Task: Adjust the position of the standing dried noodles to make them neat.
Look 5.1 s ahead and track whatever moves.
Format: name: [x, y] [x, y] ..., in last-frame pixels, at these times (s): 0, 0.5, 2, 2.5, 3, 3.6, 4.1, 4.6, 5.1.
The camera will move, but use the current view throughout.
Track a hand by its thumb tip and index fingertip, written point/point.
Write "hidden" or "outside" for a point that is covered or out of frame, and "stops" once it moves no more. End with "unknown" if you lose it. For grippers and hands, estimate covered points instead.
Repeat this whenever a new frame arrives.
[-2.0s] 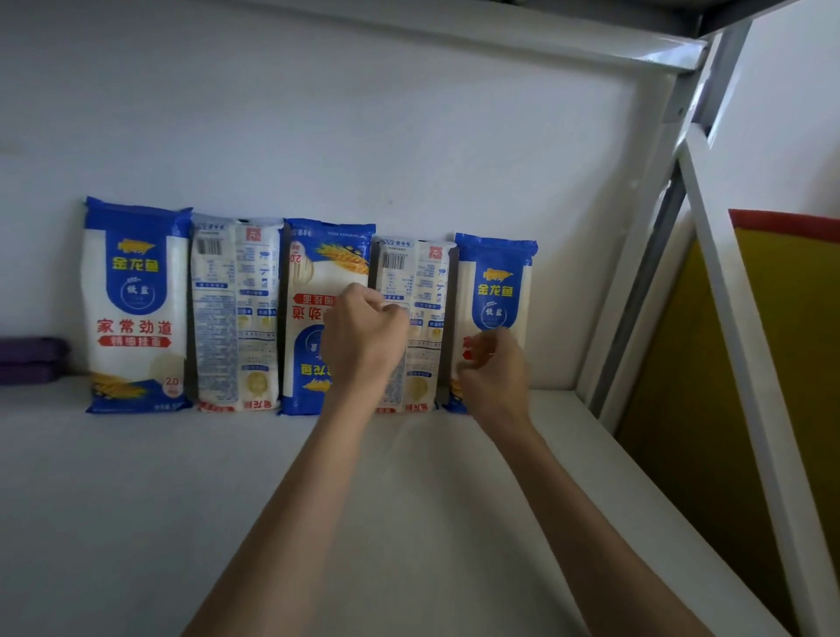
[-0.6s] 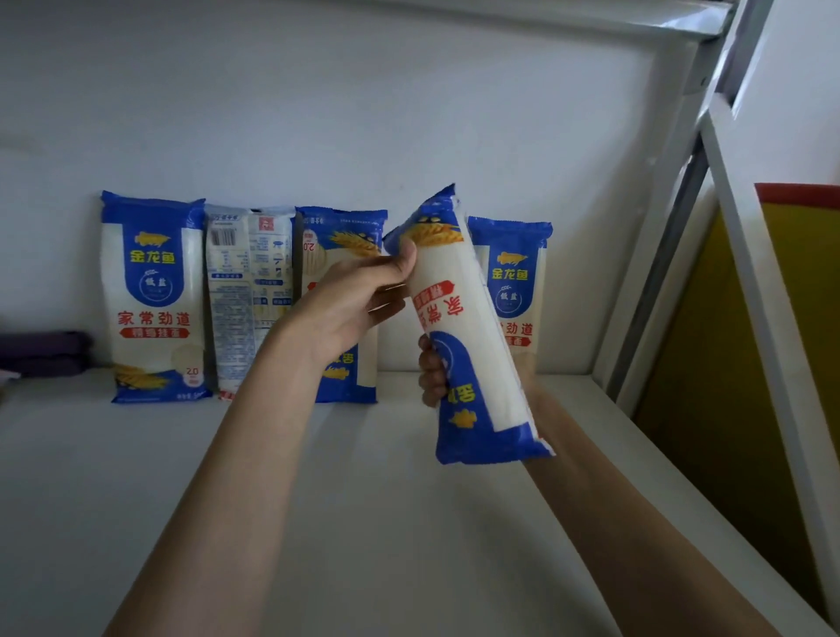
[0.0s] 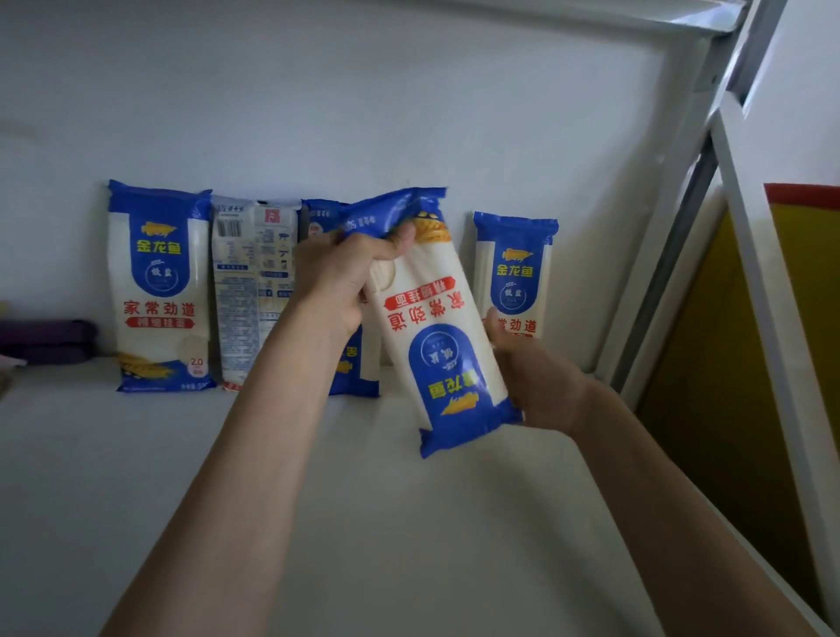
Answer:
blue and white noodle packet: [428, 322] [418, 287] [424, 314] [430, 309] [430, 302] [417, 297] [374, 282] stops
blue and white noodle packet: [357, 335] [357, 335] [357, 335] [357, 335] [357, 335] [357, 335] [318, 294] [306, 304] [292, 306]
left hand: [419, 234]/[391, 234] [353, 258]/[340, 255] [416, 397]/[404, 353] [417, 369]/[399, 349] [417, 364]/[399, 344] [387, 352]/[374, 343] [330, 332]/[326, 320] [311, 331]/[309, 321] [323, 304]/[312, 286]
right hand: [475, 326]/[460, 341] [489, 293]/[490, 286] [434, 379]/[447, 355] [450, 376]/[464, 367] [456, 378]/[458, 365] [436, 376]/[429, 371] [339, 359]/[359, 333] [356, 357]/[361, 341] [351, 376]/[352, 358]

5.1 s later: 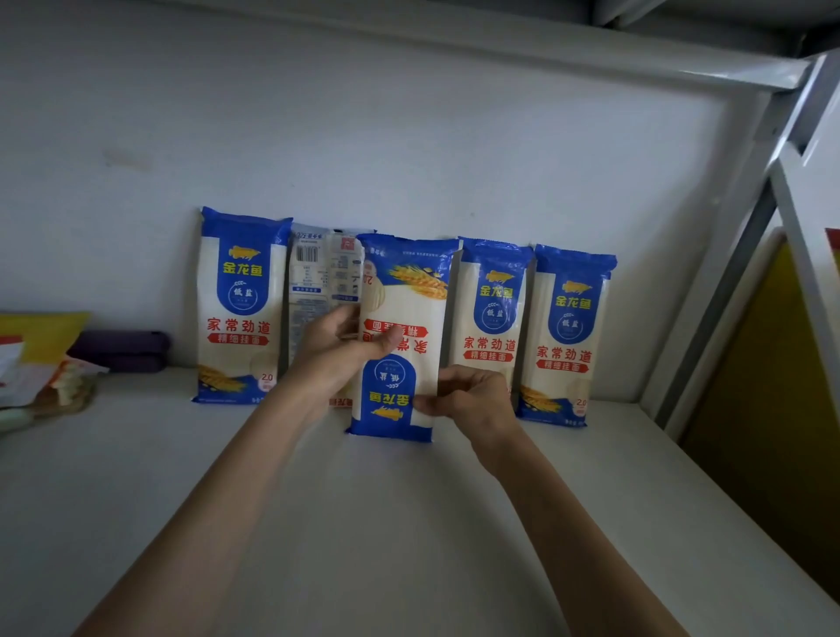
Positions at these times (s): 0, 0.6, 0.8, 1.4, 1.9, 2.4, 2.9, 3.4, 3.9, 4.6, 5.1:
blue and white noodle packet: [402, 338] [381, 303] [396, 302] [460, 326] [446, 369] [412, 338] [417, 333] [406, 327] [410, 326] [367, 318] [367, 318]
blue and white noodle packet: [322, 296] [322, 296] [322, 296] [322, 296] [322, 296] [322, 296] [322, 296] [322, 296] [322, 296] [314, 318] [315, 327]
left hand: [402, 330]/[387, 312] [373, 286]/[363, 288] [388, 294]/[387, 301] [404, 369]/[368, 307] [432, 409]/[440, 375] [413, 365]/[402, 342] [393, 406]/[385, 377] [393, 389]/[384, 367] [396, 384]/[385, 361] [309, 308]/[313, 309] [330, 309]/[316, 292]
right hand: [419, 398]/[420, 381] [447, 354]/[437, 345] [463, 335]/[466, 329] [535, 262]/[535, 284] [457, 283]/[481, 292] [420, 428]/[420, 399] [415, 413]/[427, 378] [429, 406]/[430, 393] [421, 414]/[419, 392] [343, 376]/[342, 348] [339, 370]/[352, 357]

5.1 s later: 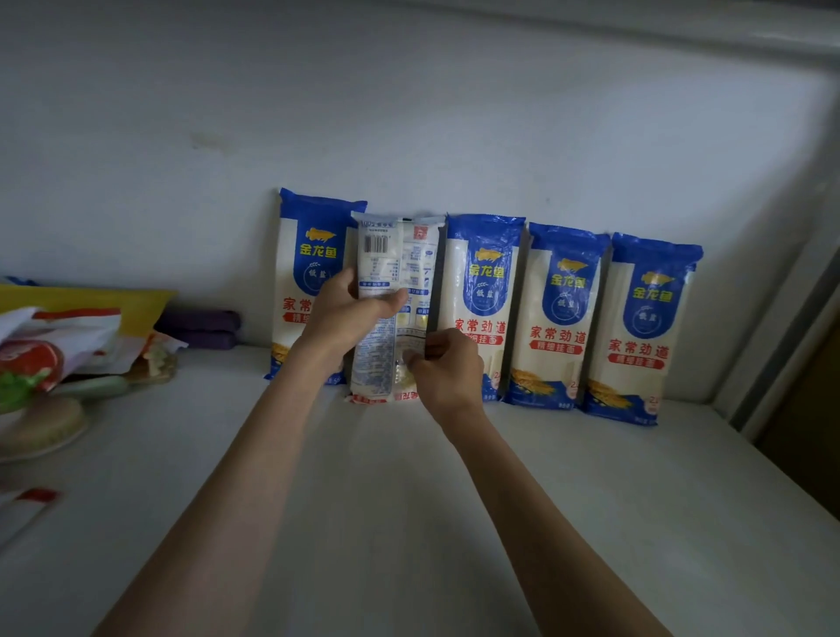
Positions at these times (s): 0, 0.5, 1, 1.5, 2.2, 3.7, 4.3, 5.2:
blue and white noodle packet: [395, 309] [402, 283] [458, 308] [424, 291] [508, 277] [421, 312] [399, 297] [397, 297]
left hand: [406, 292]/[391, 275] [410, 248]/[392, 241] [415, 246]/[431, 249] [403, 238]/[385, 239] [385, 251]/[417, 275] [398, 384]/[400, 343] [386, 359]/[369, 322] [411, 343]/[372, 329]
right hand: [409, 354]/[420, 341] [433, 303]/[416, 326] [433, 339]/[392, 362] [506, 309]/[461, 333] [582, 259]/[590, 278] [427, 390]/[436, 370] [437, 380]/[435, 370] [447, 383]/[453, 366]

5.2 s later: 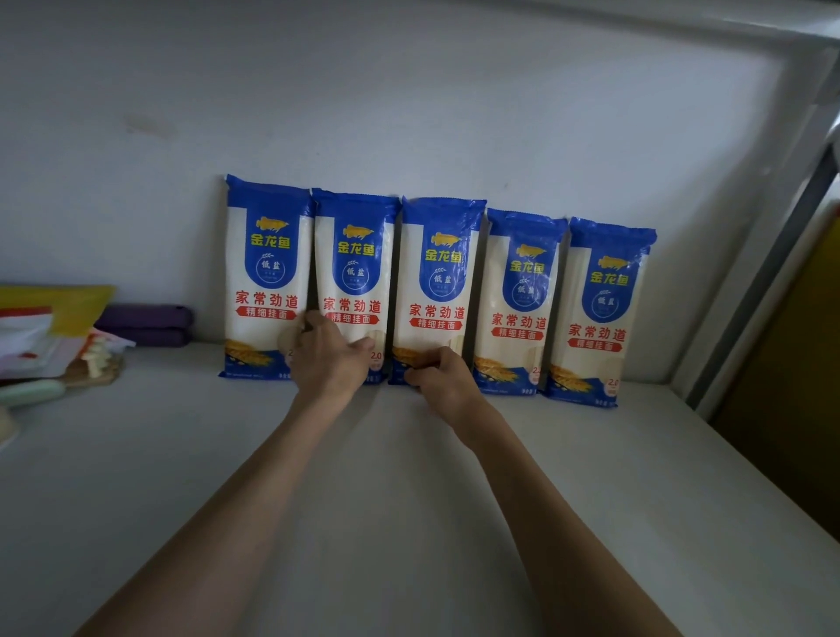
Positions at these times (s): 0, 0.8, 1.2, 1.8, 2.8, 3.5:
left hand: [371, 334]/[330, 322] [303, 337]/[268, 336] [303, 344]/[263, 330] [312, 333]/[276, 321] [305, 335]/[260, 333] [296, 350]/[256, 345]
right hand: [408, 374]/[415, 356] [407, 376]/[416, 356] [404, 375]/[414, 355] [471, 351]/[478, 352] [482, 371]/[544, 351] [557, 378]/[611, 389]

